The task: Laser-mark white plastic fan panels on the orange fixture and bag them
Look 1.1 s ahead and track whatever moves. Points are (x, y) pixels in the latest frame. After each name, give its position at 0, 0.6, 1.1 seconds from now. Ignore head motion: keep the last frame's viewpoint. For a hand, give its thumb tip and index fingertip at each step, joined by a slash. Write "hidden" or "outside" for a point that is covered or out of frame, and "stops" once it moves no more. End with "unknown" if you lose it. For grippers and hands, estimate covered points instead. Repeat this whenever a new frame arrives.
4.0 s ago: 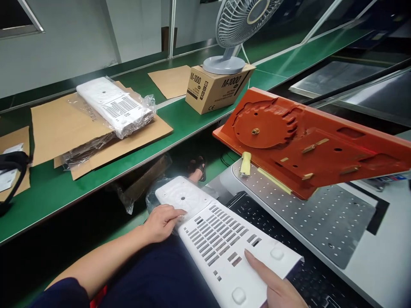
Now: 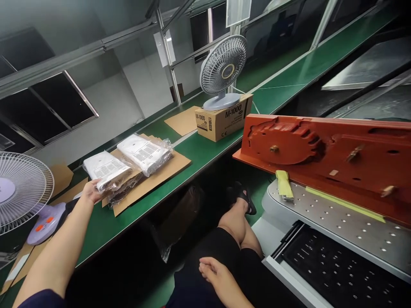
left hand: (104, 181)/(109, 176) (110, 177)/(106, 177) (126, 181)/(121, 171)

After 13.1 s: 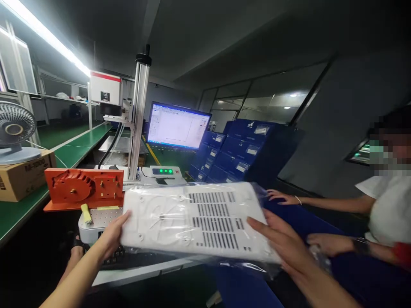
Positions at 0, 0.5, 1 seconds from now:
white plastic fan panel: (196, 220) (100, 273) (91, 288)
clear plastic bag: (200, 222) (102, 270) (94, 283)
left hand: (133, 214)/(138, 216) outside outside

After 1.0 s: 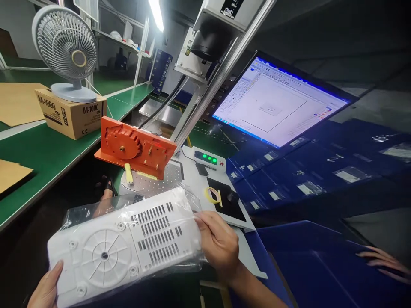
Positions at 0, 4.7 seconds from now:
white plastic fan panel: (127, 244) (146, 154)
clear plastic bag: (130, 241) (108, 172)
left hand: (69, 260)/(72, 256) (97, 141)/(104, 149)
right hand: (199, 221)/(191, 220) (171, 162)/(172, 160)

